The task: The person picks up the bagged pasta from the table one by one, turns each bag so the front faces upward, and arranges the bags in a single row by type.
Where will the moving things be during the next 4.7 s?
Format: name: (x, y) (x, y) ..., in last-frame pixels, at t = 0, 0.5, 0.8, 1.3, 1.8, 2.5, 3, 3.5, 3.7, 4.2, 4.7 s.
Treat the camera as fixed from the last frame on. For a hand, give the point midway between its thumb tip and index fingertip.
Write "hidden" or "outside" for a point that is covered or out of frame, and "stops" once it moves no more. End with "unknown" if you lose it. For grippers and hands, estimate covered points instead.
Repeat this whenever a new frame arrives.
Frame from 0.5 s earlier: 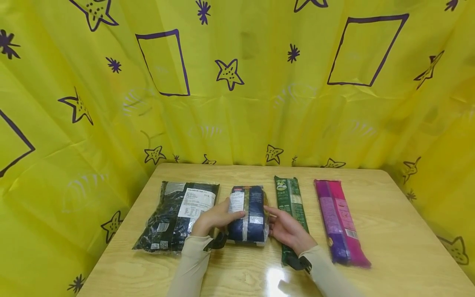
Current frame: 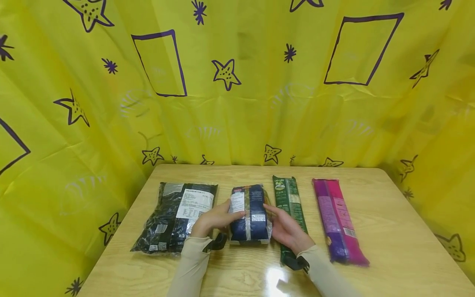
blue Agnesi pasta bag: (249, 214) (253, 215) (253, 214) (257, 211) (260, 210) (262, 207) (259, 206) (255, 206) (253, 206) (249, 206) (246, 206)
left hand: (245, 207) (248, 208) (245, 205) (250, 204) (253, 204) (259, 204) (255, 204) (250, 198) (250, 197) (246, 194) (245, 193)
right hand: (266, 205) (267, 205) (269, 203) (272, 200) (275, 197) (281, 193) (275, 193) (272, 194) (269, 195) (265, 199) (262, 200)

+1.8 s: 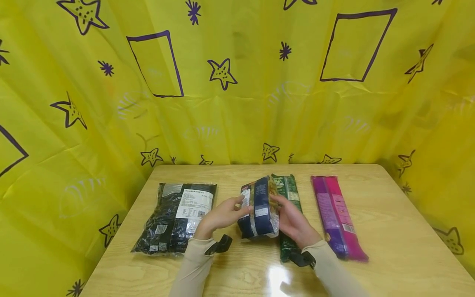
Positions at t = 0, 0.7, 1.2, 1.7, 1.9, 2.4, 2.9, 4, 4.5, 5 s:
blue Agnesi pasta bag: (259, 208) (261, 205) (257, 204) (253, 205) (251, 204) (248, 205) (245, 205) (240, 204) (239, 205) (235, 205)
left hand: (252, 203) (257, 203) (253, 202) (249, 197) (248, 196) (245, 192) (244, 192) (234, 194) (232, 194) (228, 195)
right hand: (274, 195) (280, 191) (274, 191) (270, 192) (267, 193) (263, 197) (261, 198) (265, 200) (265, 202) (263, 205)

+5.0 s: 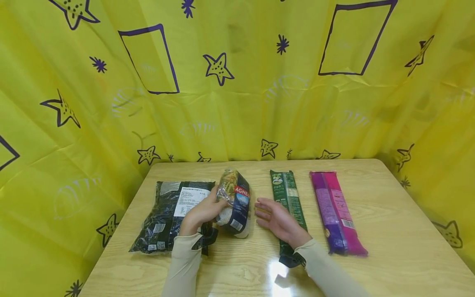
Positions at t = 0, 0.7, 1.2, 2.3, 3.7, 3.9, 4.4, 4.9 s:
left hand: (226, 193) (227, 192) (228, 192) (233, 193) (232, 190) (234, 188) (237, 182) (255, 177)
right hand: (262, 202) (258, 205) (260, 204) (263, 197) (269, 193) (273, 189) (284, 178) (302, 173)

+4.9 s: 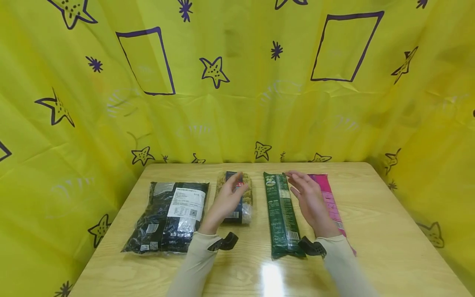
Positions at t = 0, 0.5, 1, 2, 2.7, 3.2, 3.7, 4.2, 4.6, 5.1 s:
left hand: (248, 178) (265, 186) (270, 194) (277, 203) (283, 205) (278, 205) (278, 205) (280, 205) (281, 206) (285, 210)
right hand: (294, 174) (299, 174) (302, 179) (301, 189) (297, 192) (287, 194) (288, 194) (290, 194) (292, 193) (297, 192)

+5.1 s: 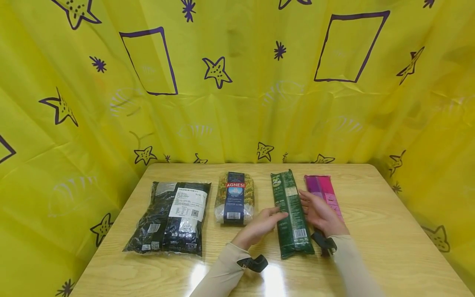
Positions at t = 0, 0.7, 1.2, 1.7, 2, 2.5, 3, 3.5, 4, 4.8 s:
green spaghetti bag: (290, 213) (294, 211) (293, 211) (289, 210) (286, 209) (281, 208) stops
right hand: (299, 193) (304, 190) (299, 189) (297, 188) (295, 189) (288, 190) (288, 191) (290, 190) (293, 192) (293, 193)

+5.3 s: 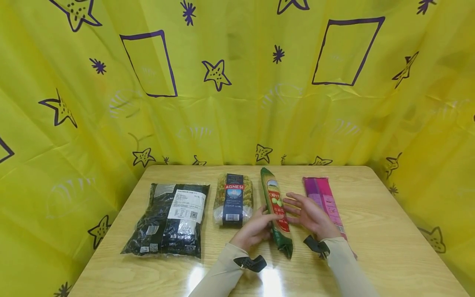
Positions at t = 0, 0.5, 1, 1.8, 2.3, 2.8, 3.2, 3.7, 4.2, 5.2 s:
right hand: (292, 195) (287, 198) (284, 201) (289, 195) (292, 191) (295, 193) (295, 191) (295, 191) (295, 191) (326, 176)

